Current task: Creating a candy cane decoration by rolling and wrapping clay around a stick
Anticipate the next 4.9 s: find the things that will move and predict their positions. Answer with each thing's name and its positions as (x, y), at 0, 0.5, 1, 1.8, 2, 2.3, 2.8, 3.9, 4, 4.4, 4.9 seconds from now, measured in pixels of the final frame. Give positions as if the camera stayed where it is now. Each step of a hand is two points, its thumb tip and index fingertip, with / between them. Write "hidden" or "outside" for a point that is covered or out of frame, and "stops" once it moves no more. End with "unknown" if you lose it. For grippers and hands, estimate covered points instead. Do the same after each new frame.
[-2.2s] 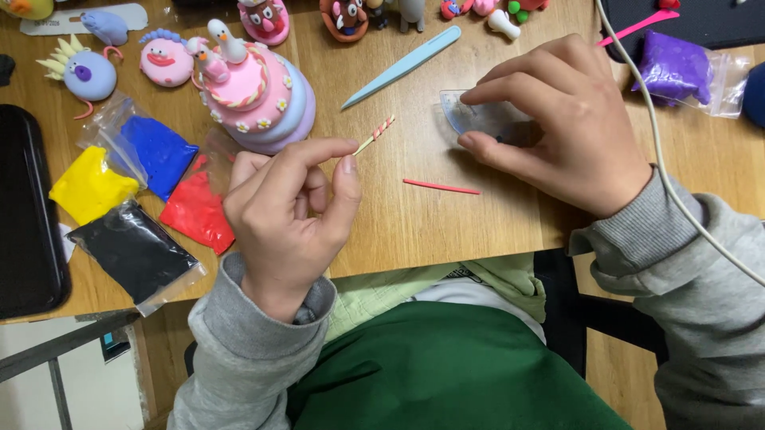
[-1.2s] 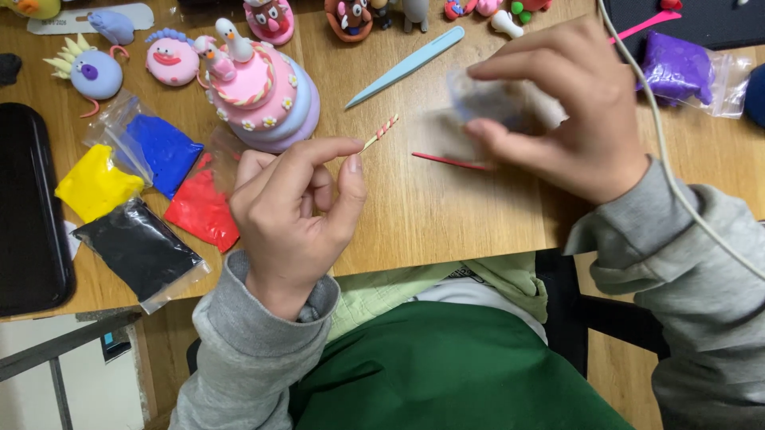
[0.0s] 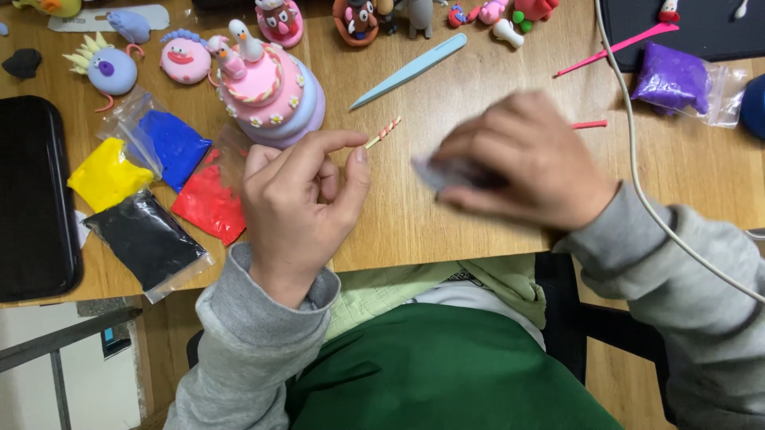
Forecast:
cream stick with red spiral: (371, 145) (370, 144) (370, 142) (372, 143) (372, 143) (374, 140) (377, 142) (424, 147) (427, 154) (456, 173) (460, 183)
long thin red clay strip: hidden hidden hidden (432, 159) (434, 187) (443, 188) (446, 190) (502, 179) (508, 182) (490, 190) (484, 193)
clear plastic protractor piece: (454, 176) (434, 185) (435, 172) (463, 162) (457, 210) (498, 124) (523, 112) stops
left hand: (359, 149)/(366, 144) (360, 149)/(364, 144) (358, 151)/(365, 145) (358, 151)/(363, 149) (358, 150)/(365, 147) (369, 149)/(374, 140) (381, 149)/(370, 123) (410, 138)/(432, 132) (411, 145)/(442, 142) (442, 162)/(471, 167) (448, 173)/(464, 178)
right hand: (434, 202)/(440, 157) (420, 212)/(414, 176) (421, 200)/(418, 157) (447, 188)/(450, 148) (446, 242)/(446, 189) (476, 141)/(498, 103) (439, 193)/(451, 171) (509, 179)/(511, 178) (519, 183)/(519, 182) (498, 189)/(499, 188) (493, 193)/(493, 190)

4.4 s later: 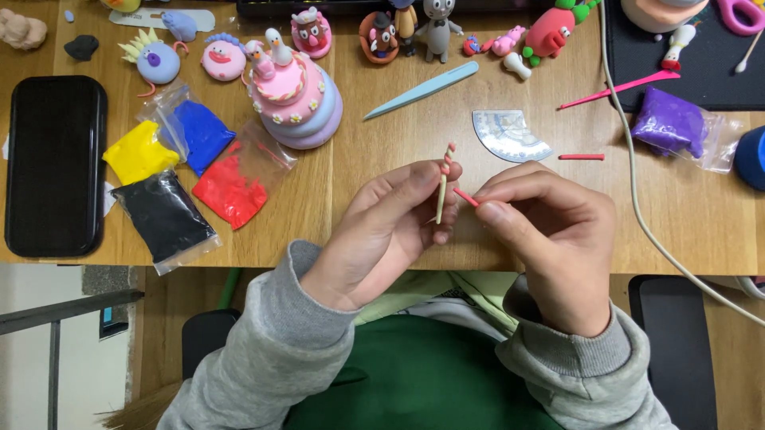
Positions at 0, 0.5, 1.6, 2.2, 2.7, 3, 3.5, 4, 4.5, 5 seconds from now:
cream stick with red spiral: (445, 183) (447, 193) (454, 196) (471, 193) (460, 184) (451, 168) (465, 180) (469, 191) (479, 203) (480, 206)
long thin red clay strip: (477, 204) (471, 206) (462, 203) (472, 191) (459, 193) (451, 188) (458, 185) (454, 207) (472, 208) (455, 217)
left hand: (431, 171)/(459, 180) (437, 182)/(452, 190) (448, 185)/(465, 189) (456, 193)/(471, 195) (446, 180)/(466, 176) (439, 164)/(456, 173) (448, 179)/(466, 174) (455, 185)/(451, 219) (473, 222)/(466, 212) (474, 219)/(462, 209)
right hand: (483, 203)/(484, 203) (478, 207)/(478, 204) (468, 203)/(477, 191) (466, 198)/(485, 189) (481, 200)/(484, 175) (455, 188)/(472, 165) (455, 187)/(477, 163) (475, 193)/(467, 172) (489, 201)/(486, 187) (495, 212)/(489, 194)

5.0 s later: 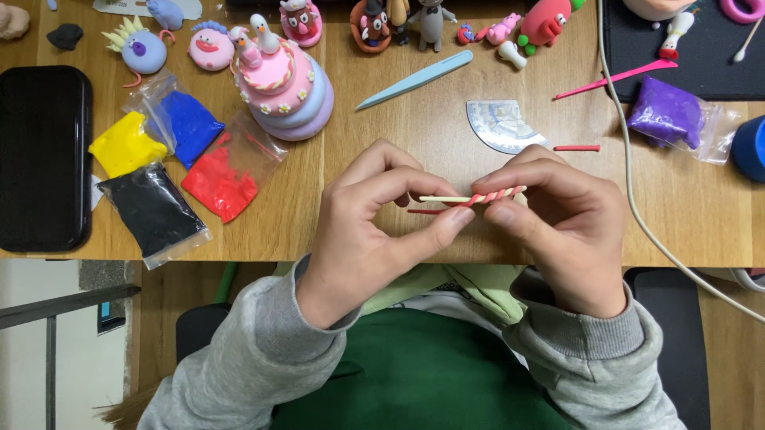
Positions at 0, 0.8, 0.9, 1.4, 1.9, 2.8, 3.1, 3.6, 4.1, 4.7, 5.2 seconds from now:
cream stick with red spiral: (473, 197) (478, 200) (479, 200) (484, 199) (486, 197) (482, 182) (487, 184) (488, 180) (493, 181) stops
long thin red clay strip: (448, 209) (473, 201) (474, 201) (480, 203) (482, 199) (479, 185) (478, 187) (477, 188) (482, 188) stops
left hand: (467, 211)/(455, 201) (468, 209)/(460, 201) (468, 208)/(462, 195) (480, 212)/(471, 190) (468, 200)/(468, 189) (476, 200)/(471, 185) (477, 201)/(471, 189) (473, 192)/(467, 176) (481, 192)/(472, 177) (479, 205)/(469, 191) (477, 201)/(468, 190)
right hand: (489, 203)/(483, 185) (481, 205)/(486, 189) (482, 205)/(485, 190) (488, 201)/(488, 189) (493, 194)/(495, 188) (511, 179)/(498, 175) (490, 186)/(484, 168) (492, 180)/(488, 179) (496, 179)/(494, 183) (489, 190)/(476, 174) (492, 187)/(486, 180)

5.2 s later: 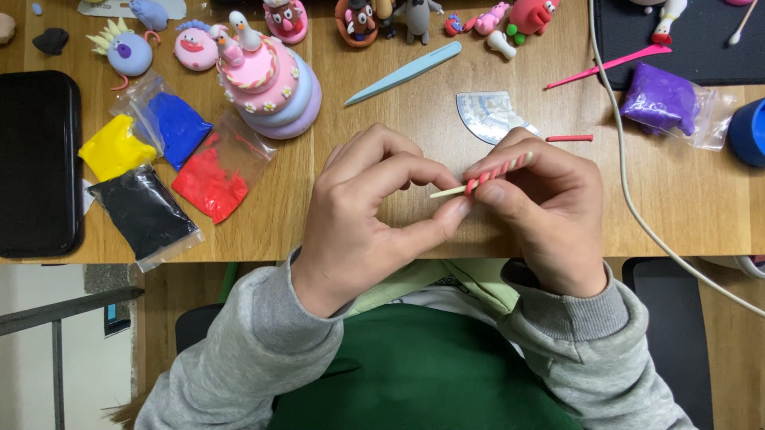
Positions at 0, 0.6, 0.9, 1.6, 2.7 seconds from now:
cream stick with red spiral: (482, 179) (493, 175) (496, 178) (493, 206) (507, 187)
long thin red clay strip: (471, 188) (479, 187) (485, 189) (484, 216) (463, 195)
left hand: (462, 196)/(452, 184) (473, 201)/(464, 187) (472, 221)/(471, 188) (465, 220)/(469, 234) (471, 201)/(467, 188)
right hand: (479, 181)/(473, 174) (488, 177)/(486, 178) (495, 183)/(484, 181) (494, 207)/(474, 202) (495, 192)/(492, 179)

